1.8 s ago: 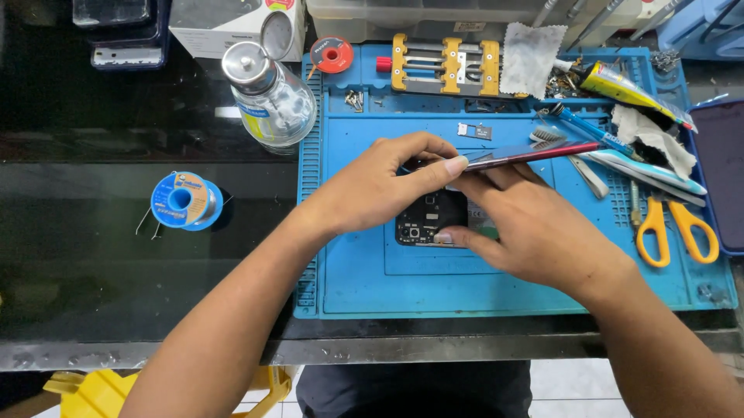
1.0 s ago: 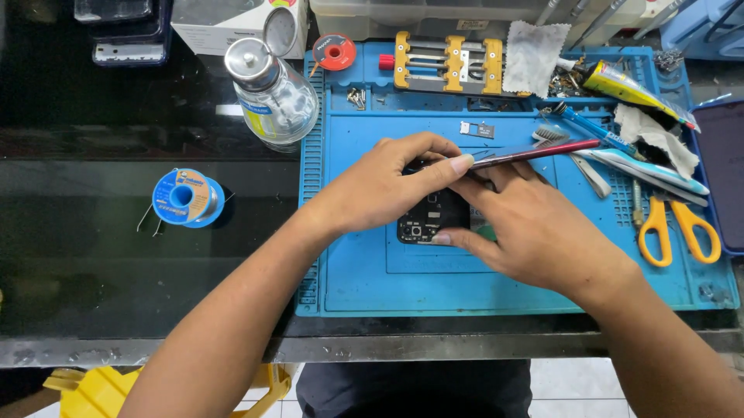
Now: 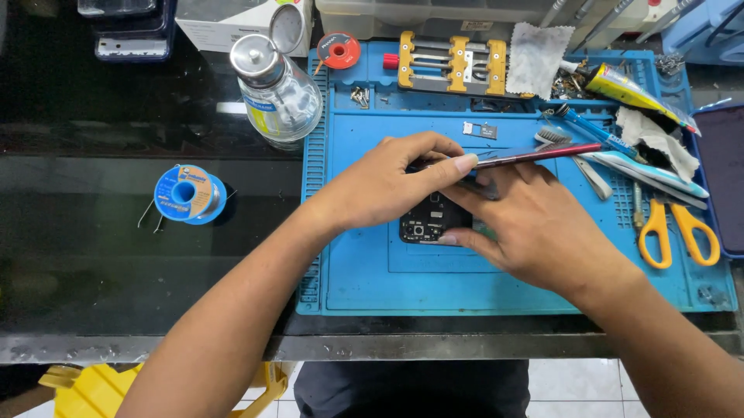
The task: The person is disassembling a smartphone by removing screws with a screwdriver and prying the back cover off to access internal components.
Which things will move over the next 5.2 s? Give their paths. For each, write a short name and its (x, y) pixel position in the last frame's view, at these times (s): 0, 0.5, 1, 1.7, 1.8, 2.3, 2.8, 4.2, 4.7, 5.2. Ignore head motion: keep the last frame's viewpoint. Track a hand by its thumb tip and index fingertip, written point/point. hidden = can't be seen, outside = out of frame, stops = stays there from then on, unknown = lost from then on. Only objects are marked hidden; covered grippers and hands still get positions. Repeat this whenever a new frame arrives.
red and black phone back cover: (514, 159) (513, 148) (511, 143) (511, 141) (510, 142) (510, 144) (510, 143) (507, 137) (507, 138) (507, 143)
left hand: (471, 161)/(473, 169) (468, 155)/(471, 163) (467, 147)/(470, 164) (464, 141)/(462, 171) stops
right hand: (448, 240)/(435, 175) (464, 241)/(441, 180) (465, 196)/(458, 166) (449, 180)/(444, 167) (447, 181)/(442, 172) (455, 184)/(436, 167) (452, 179)/(458, 178) (450, 175)/(444, 158) (445, 175)/(442, 159) (472, 194)/(437, 180)

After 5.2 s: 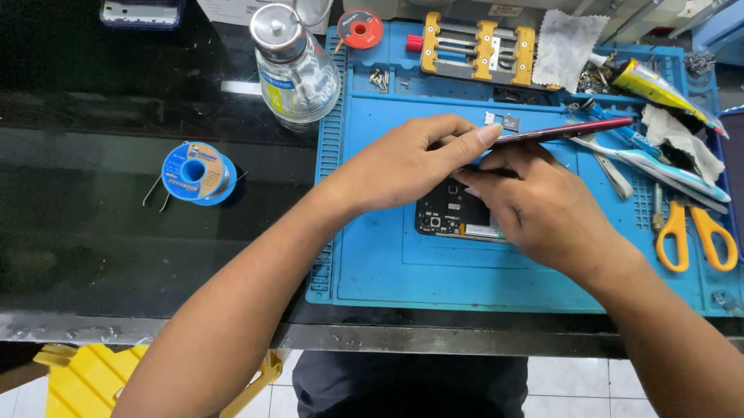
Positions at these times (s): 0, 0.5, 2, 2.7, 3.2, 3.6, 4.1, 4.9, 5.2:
red and black phone back cover: (542, 135) (542, 137) (540, 135) (539, 129) (537, 129) (533, 131) (525, 133) stops
left hand: (496, 130)/(492, 165) (495, 130)/(488, 168) (493, 130)/(488, 166) (492, 125)/(493, 157) (492, 126)/(490, 160) (491, 128)/(445, 176) (464, 148)/(496, 121) (430, 150)/(488, 107) (429, 135)/(437, 139)
right hand: (492, 187)/(456, 171) (503, 188)/(456, 171) (509, 191)/(454, 172) (473, 174)/(467, 152) (470, 174)/(464, 156) (471, 173)/(464, 159) (472, 172)/(467, 165) (469, 180)/(465, 172) (469, 176)/(462, 169)

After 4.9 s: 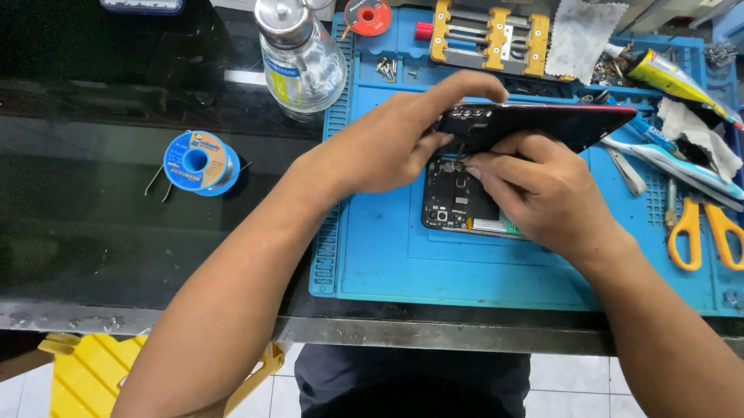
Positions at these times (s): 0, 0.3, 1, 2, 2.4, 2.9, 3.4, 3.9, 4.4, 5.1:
red and black phone back cover: (536, 124) (537, 122) (537, 123) (538, 126) (538, 128) (539, 130) (539, 130) (539, 129) (538, 131) (513, 168)
left hand: (437, 141)/(499, 97) (437, 125)/(445, 130) (452, 166)/(459, 158) (451, 171)/(453, 172) (449, 170)/(453, 169) (450, 172)/(453, 172) (449, 171)/(454, 172) (449, 169)/(453, 171) (450, 172)/(453, 169) (430, 193)/(426, 186)
right hand: (477, 173)/(473, 165) (477, 169)/(470, 161) (476, 168)/(469, 159) (504, 183)/(474, 163) (496, 180)/(473, 166) (500, 181)/(474, 165) (486, 187)/(471, 168) (487, 188)/(472, 164) (484, 182)/(478, 180) (599, 188)/(570, 167)

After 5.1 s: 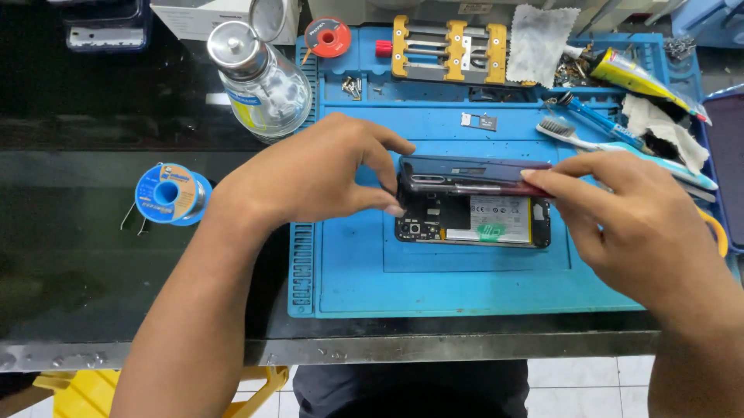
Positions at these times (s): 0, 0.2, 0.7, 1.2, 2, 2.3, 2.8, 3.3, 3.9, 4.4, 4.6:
red and black phone back cover: (479, 178) (478, 190) (484, 202) stops
white and turquoise toothbrush: (628, 154) (628, 154) (604, 149) (673, 124) (625, 184) (636, 188) stops
yellow glue tube: (637, 79) (637, 79) (637, 79) (637, 79) (637, 79) (637, 77) (650, 60) stops
crumpled white wiping cloth: (663, 129) (663, 129) (663, 129) (663, 129) (663, 129) (659, 119) (734, 104) hidden hidden hidden (689, 138)
yellow circuit board holder: (450, 51) (450, 51) (450, 51) (450, 51) (450, 51) (450, 51) (450, 51) (450, 51) (461, 24) (464, 19) (459, 39)
flat white cloth with zigzag edges: (539, 45) (539, 45) (539, 45) (539, 45) (539, 45) (539, 45) (539, 45) (539, 45) (531, 6) (531, 15) (531, 18)
left hand: (396, 210)/(393, 203) (416, 244)/(409, 188) (416, 244)/(427, 197) stops
right hand: (564, 193)/(533, 174) (557, 224)/(526, 193) (583, 187)/(591, 129) (642, 121)/(646, 97) (597, 190)/(616, 142) (639, 133)/(658, 77) (743, 52)/(742, 41) (538, 104)/(539, 42) (538, 45)/(523, 13) (540, 32)/(536, 7) (527, 66)/(524, 39)

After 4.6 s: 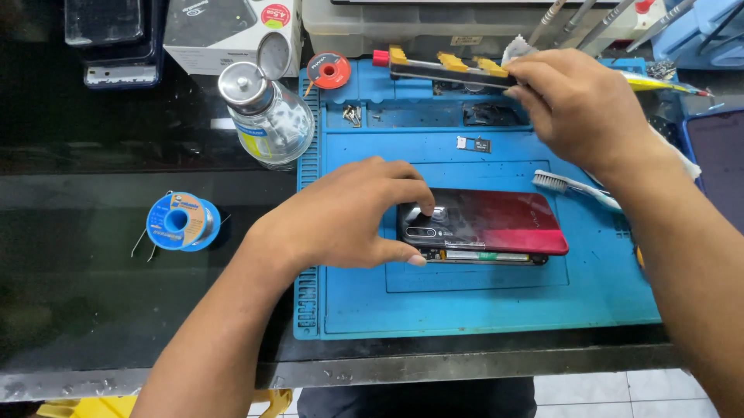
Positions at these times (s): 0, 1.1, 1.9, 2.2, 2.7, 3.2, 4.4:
red and black phone back cover: (481, 221) (494, 184) (487, 172) (479, 157) (475, 155) (476, 163) (476, 163)
white and turquoise toothbrush: (609, 202) (609, 202) (609, 202) (633, 209) (620, 213) (626, 227) (671, 179)
yellow circuit board holder: (451, 69) (440, 88) stops
flat white cloth with zigzag edges: (517, 49) (521, 88) stops
long metal tweezers: (649, 214) (649, 214) (649, 214) (649, 214) (649, 214) (649, 214) (648, 194)
left hand: (416, 267)/(429, 219) (428, 178)/(430, 185) (429, 167)/(439, 142) (416, 155)/(426, 105) (416, 161)/(413, 104) (452, 223)/(436, 221) (493, 319)/(493, 247)
right hand: (516, 90)/(512, 67) (599, 232)/(611, 235) (478, 301)/(478, 252) (565, 236)/(575, 189) (596, 211)/(584, 181) (493, 293)/(489, 257) (686, 203)/(688, 179)

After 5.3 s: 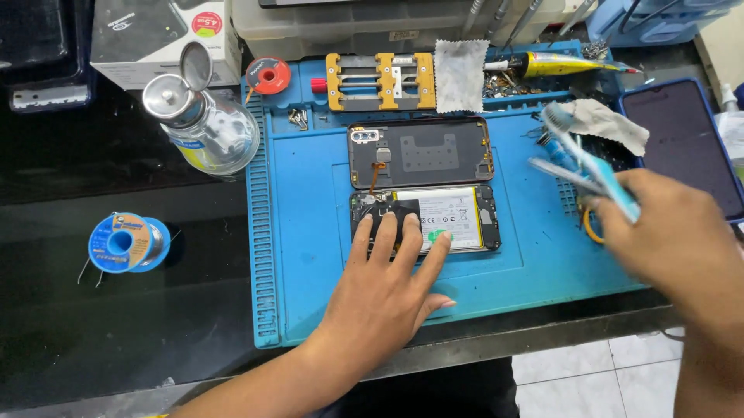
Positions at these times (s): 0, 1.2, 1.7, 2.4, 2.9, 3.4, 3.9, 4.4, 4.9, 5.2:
white and turquoise toothbrush: (599, 172) (540, 201) stops
yellow glue tube: (566, 64) (566, 64) (566, 64) (604, 51) (597, 71) (602, 91) (610, 120) stops
crumpled white wiping cloth: (606, 124) (632, 75) (586, 112) (561, 139) stops
long metal tweezers: (575, 179) (553, 216) (553, 216) (553, 216) (553, 216) (553, 216) (553, 216) (553, 216) hidden hidden
black cloth pad: (607, 154) (657, 123) (626, 167) (605, 192) stops
small metal bracket: hidden hidden hidden hidden hidden hidden hidden (502, 107) (414, 174) (390, 187)
left hand: (452, 303)/(444, 235) (452, 301)/(445, 236) (451, 301)/(445, 237) (447, 303)/(442, 237) (437, 304)/(441, 235) (436, 304)/(441, 236) (438, 302)/(444, 238) (436, 271)/(428, 228) (366, 193)/(368, 181) (354, 193)/(359, 177)
right hand: (595, 204)/(611, 192) (660, 99)/(661, 76) (624, 128)/(625, 90) (632, 62)/(635, 46) (580, 93)/(568, 79) (569, 87)/(565, 83) (566, 82)/(571, 79) (512, 108)/(508, 101) (422, 180)/(422, 175) (393, 189)/(400, 188)

